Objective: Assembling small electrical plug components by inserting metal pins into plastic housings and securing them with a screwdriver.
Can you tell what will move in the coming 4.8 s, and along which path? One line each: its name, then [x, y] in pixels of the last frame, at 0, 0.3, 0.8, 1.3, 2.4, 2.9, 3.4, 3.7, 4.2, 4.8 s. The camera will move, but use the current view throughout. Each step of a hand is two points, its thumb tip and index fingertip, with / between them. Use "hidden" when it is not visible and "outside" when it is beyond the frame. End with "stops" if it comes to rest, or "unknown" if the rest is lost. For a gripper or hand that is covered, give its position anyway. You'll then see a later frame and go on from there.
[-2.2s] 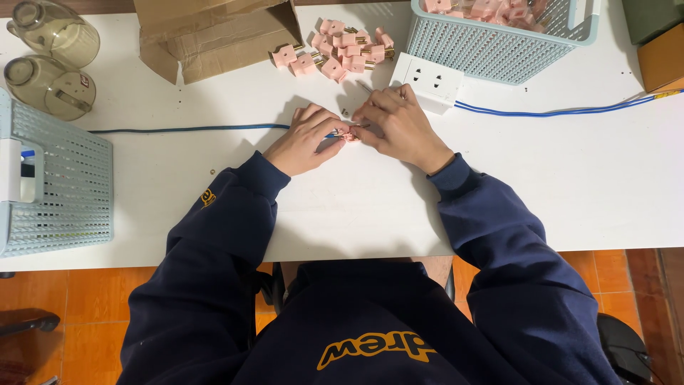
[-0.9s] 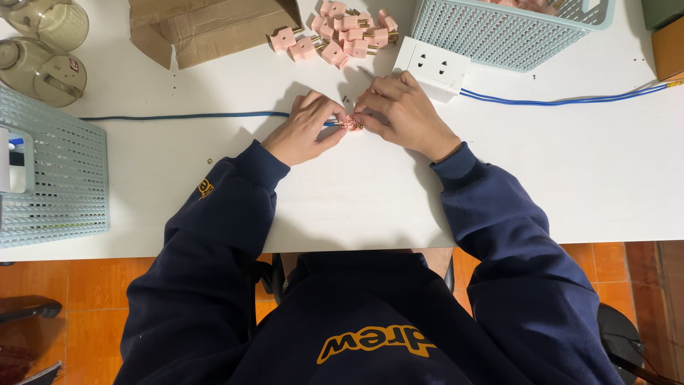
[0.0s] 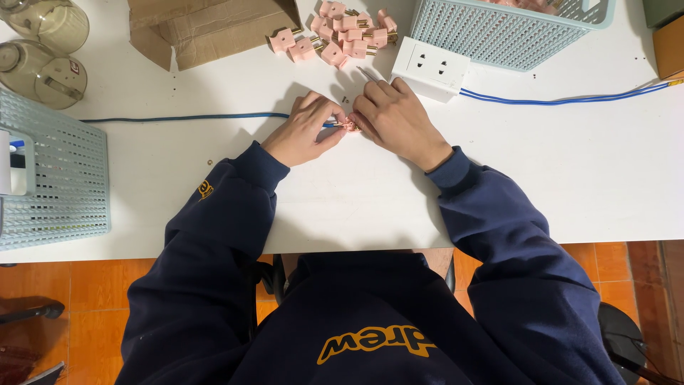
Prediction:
left hand: [342, 132]/[342, 123] [342, 133]/[342, 123] [343, 132]/[343, 123] [343, 132]/[342, 122] [341, 125]/[344, 126] [346, 118]/[345, 124] [342, 115]/[346, 119] [330, 112]/[343, 118] stops
right hand: [349, 115]/[362, 111] [352, 114]/[363, 113] [350, 116]/[363, 113] [352, 115]/[362, 114] [366, 127]/[363, 119] [360, 126]/[361, 121] [363, 120]/[363, 116] stops

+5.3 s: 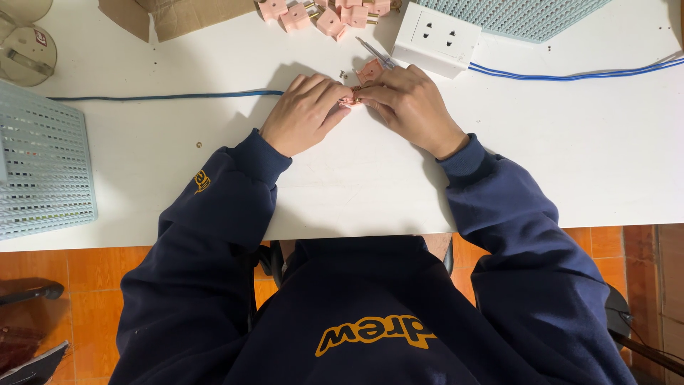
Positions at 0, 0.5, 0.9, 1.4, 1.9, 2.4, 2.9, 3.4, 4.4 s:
clear-handled screwdriver: [386, 62] [386, 62] [386, 62] [386, 62] [386, 62] [386, 62] [384, 62] [378, 83] [378, 73]
right hand: [367, 98]/[358, 94] [369, 103]/[360, 98] [362, 103]/[357, 94] [351, 104]/[355, 97] [353, 101]/[363, 97] [353, 103]/[362, 97] [354, 102]/[362, 96] [353, 98]/[367, 88] [392, 73]/[387, 52]

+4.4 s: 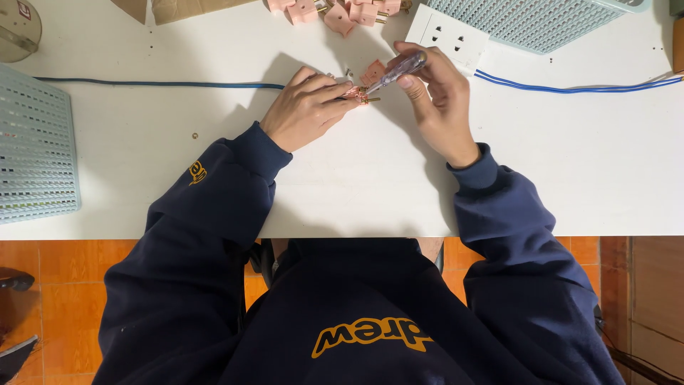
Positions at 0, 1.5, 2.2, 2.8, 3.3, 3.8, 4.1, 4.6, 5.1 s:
clear-handled screwdriver: [395, 73] [387, 79] [377, 80] [375, 82] [379, 81] [386, 75] [415, 61] stops
small pink cable clamp: hidden hidden hidden hidden hidden hidden [328, 79] [328, 75] [351, 95]
left hand: [346, 98]/[359, 102] [345, 100]/[358, 103] [347, 98]/[344, 101] [347, 102]/[343, 90] [349, 103]/[345, 85] [347, 102]/[341, 75] [318, 83]/[336, 62] [318, 83]/[330, 62] [366, 104]/[361, 66]
right hand: [403, 74]/[398, 52] [401, 78]/[395, 54] [376, 80]/[383, 60] [374, 83]/[378, 66] [376, 80]/[376, 66] [388, 71]/[399, 47] [423, 51]/[440, 28] [423, 51]/[440, 29] [421, 56]/[437, 34]

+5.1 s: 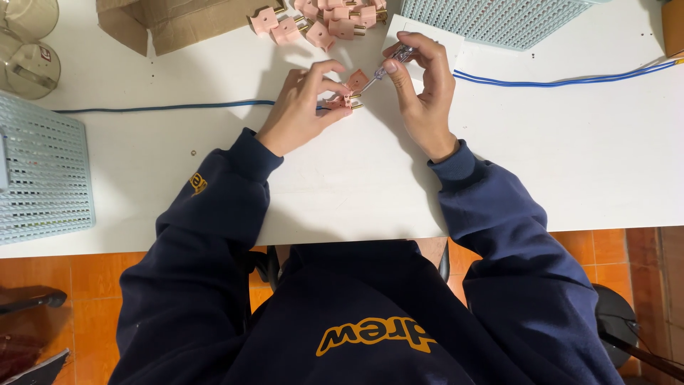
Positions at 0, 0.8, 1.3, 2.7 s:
clear-handled screwdriver: [385, 70] [365, 81] [357, 87] [350, 86]
right hand: [390, 61]/[402, 40] [370, 79]/[376, 59] [372, 82]/[363, 69] [350, 83]/[353, 70]

